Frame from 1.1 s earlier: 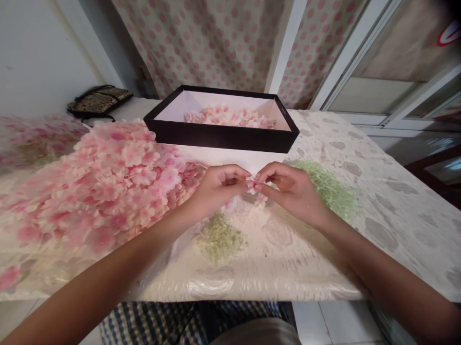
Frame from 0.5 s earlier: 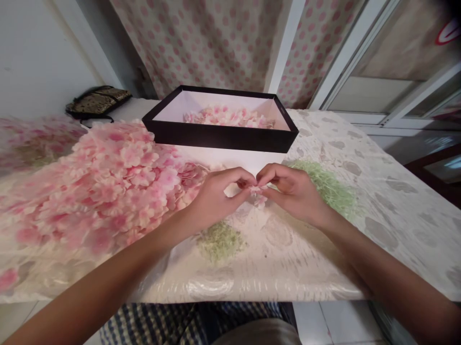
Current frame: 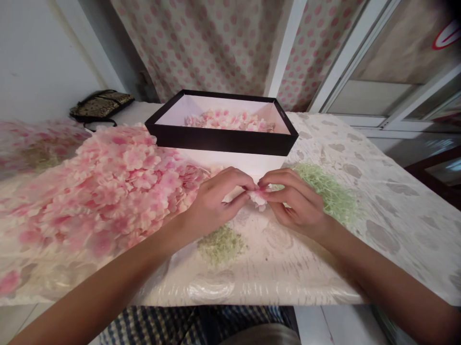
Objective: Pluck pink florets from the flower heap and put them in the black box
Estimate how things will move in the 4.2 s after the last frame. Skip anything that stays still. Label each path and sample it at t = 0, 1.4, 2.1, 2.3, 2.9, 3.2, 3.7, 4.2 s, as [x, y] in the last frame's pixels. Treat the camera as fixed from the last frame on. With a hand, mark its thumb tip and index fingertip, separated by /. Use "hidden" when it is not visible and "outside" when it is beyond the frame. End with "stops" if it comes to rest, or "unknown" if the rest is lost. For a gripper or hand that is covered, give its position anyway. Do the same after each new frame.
pink fabric floret: [257, 196] [259, 198] [255, 194] [257, 193] [259, 190] [260, 192] [259, 195] [267, 178]
left hand: [254, 193]/[257, 192] [252, 197]/[260, 197] [254, 192]/[250, 205] [256, 189]/[246, 205] [258, 193]/[255, 200] [253, 188]/[250, 201] [254, 194]/[254, 203] [250, 199]/[254, 201]
right hand: [264, 194]/[265, 204] [262, 199]/[266, 209] [255, 199]/[257, 182] [255, 201]/[262, 190] [265, 192]/[268, 196] [265, 194]/[265, 198] [264, 197]/[265, 200] [260, 181]/[268, 181]

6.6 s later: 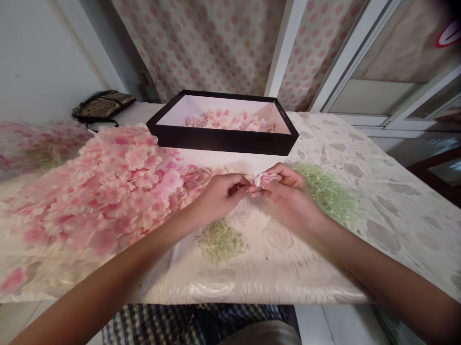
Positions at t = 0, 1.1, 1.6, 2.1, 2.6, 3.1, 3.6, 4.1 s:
pink fabric floret: [265, 180] [269, 205] [257, 187] [256, 183] [261, 188] [256, 191] stops
pink fabric floret: hidden hidden hidden hidden hidden hidden [232, 203] [246, 197]
thin green plastic stem: [249, 188] [259, 204] [253, 186] hidden hidden hidden hidden hidden
left hand: [250, 189]/[251, 195] [260, 207]/[260, 213] [252, 190]/[255, 196] [244, 191]/[260, 183] [242, 195]/[272, 193] [227, 206]/[232, 204] [239, 194]/[242, 200] [248, 198]/[249, 196]
right hand: [262, 180]/[267, 179] [266, 211]/[270, 210] [261, 191]/[263, 182] [245, 232]/[241, 238] [248, 234]/[250, 241] [255, 225]/[245, 228] [246, 212]/[241, 206] [250, 200]/[251, 201]

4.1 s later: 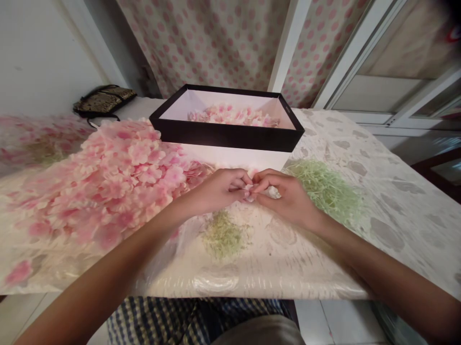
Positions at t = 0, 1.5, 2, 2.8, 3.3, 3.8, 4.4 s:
pink fabric floret: [249, 193] [263, 181] [257, 186] [256, 185] [273, 171] [275, 170] [282, 173]
left hand: [251, 194]/[252, 192] [232, 173]/[236, 174] [237, 172]/[247, 161] [258, 188]/[259, 159] [258, 187]/[255, 189] [244, 189]/[245, 194] [248, 174]/[249, 175]
right hand: [253, 196]/[255, 197] [261, 179]/[264, 179] [258, 187]/[257, 187] [259, 191]/[261, 193] [266, 178]/[268, 169] [272, 172]/[269, 169] [277, 173]/[276, 171]

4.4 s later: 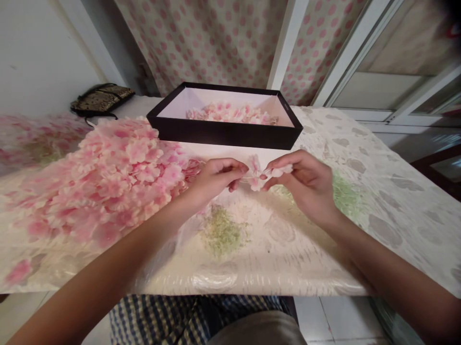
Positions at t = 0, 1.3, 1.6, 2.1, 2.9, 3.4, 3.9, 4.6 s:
pink fabric floret: [256, 182] [258, 192] [258, 194] [258, 198] [260, 133] hidden hidden hidden
pink fabric floret: [279, 171] [270, 188] [270, 191] [270, 192] [297, 129] hidden hidden hidden
pink fabric floret: hidden hidden hidden hidden hidden hidden [222, 170] [231, 171]
thin green plastic stem: [247, 177] [260, 182] [260, 185] [261, 188] [279, 128] hidden hidden hidden
left hand: [246, 172]/[247, 173] [258, 182]/[260, 183] [263, 187]/[262, 189] [261, 191]/[260, 192] [218, 136]/[229, 151] [226, 161]/[232, 147] [213, 163]/[224, 163] [220, 173]/[229, 166]
right hand: [274, 171]/[274, 169] [266, 190]/[266, 189] [267, 192]/[268, 191] [267, 193]/[267, 192] [305, 144]/[297, 141] [268, 172]/[266, 172] [255, 192]/[241, 191] [251, 190]/[234, 181]

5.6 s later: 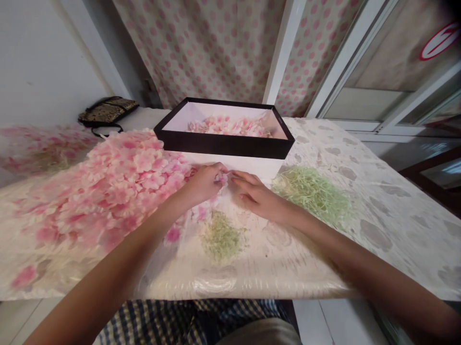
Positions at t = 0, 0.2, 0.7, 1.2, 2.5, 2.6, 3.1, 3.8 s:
pink fabric floret: [224, 178] [223, 180] [227, 177] [228, 180] [251, 186] [250, 183] [250, 186] [250, 187]
left hand: [220, 180]/[229, 175] [219, 179]/[230, 181] [217, 179]/[232, 180] [219, 180]/[237, 182] [249, 178]/[249, 170] [254, 187]/[249, 172] stops
right hand: [242, 194]/[227, 180] [242, 194]/[228, 181] [245, 195]/[230, 184] [246, 194]/[230, 181] [249, 187]/[256, 179] [251, 187]/[255, 174] [251, 187]/[254, 170] [251, 187]/[256, 170]

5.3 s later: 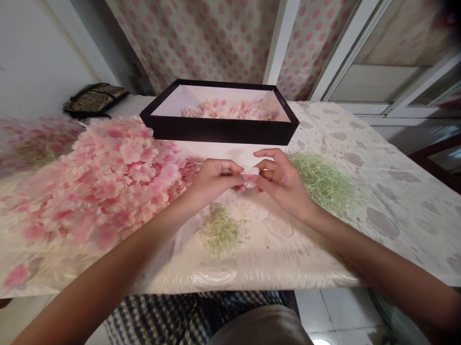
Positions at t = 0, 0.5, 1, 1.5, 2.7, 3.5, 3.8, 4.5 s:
pink fabric floret: [250, 178] [236, 162] [237, 164] [240, 169] [259, 179] [273, 166] [279, 151] [269, 165]
thin green plastic stem: hidden hidden hidden hidden hidden hidden [242, 172] [253, 189]
left hand: [255, 179]/[247, 179] [238, 161]/[235, 163] [242, 162]/[236, 166] [243, 167]/[239, 169] [258, 182]/[258, 181] [245, 162]/[250, 171] [246, 164]/[249, 174] [256, 183]/[255, 189]
right hand: [250, 178]/[256, 158] [245, 200]/[240, 207] [257, 218]/[253, 227] [252, 195]/[249, 197] [256, 181]/[260, 177] [274, 166]/[268, 168] [277, 149]/[286, 151] [268, 163]/[276, 163]

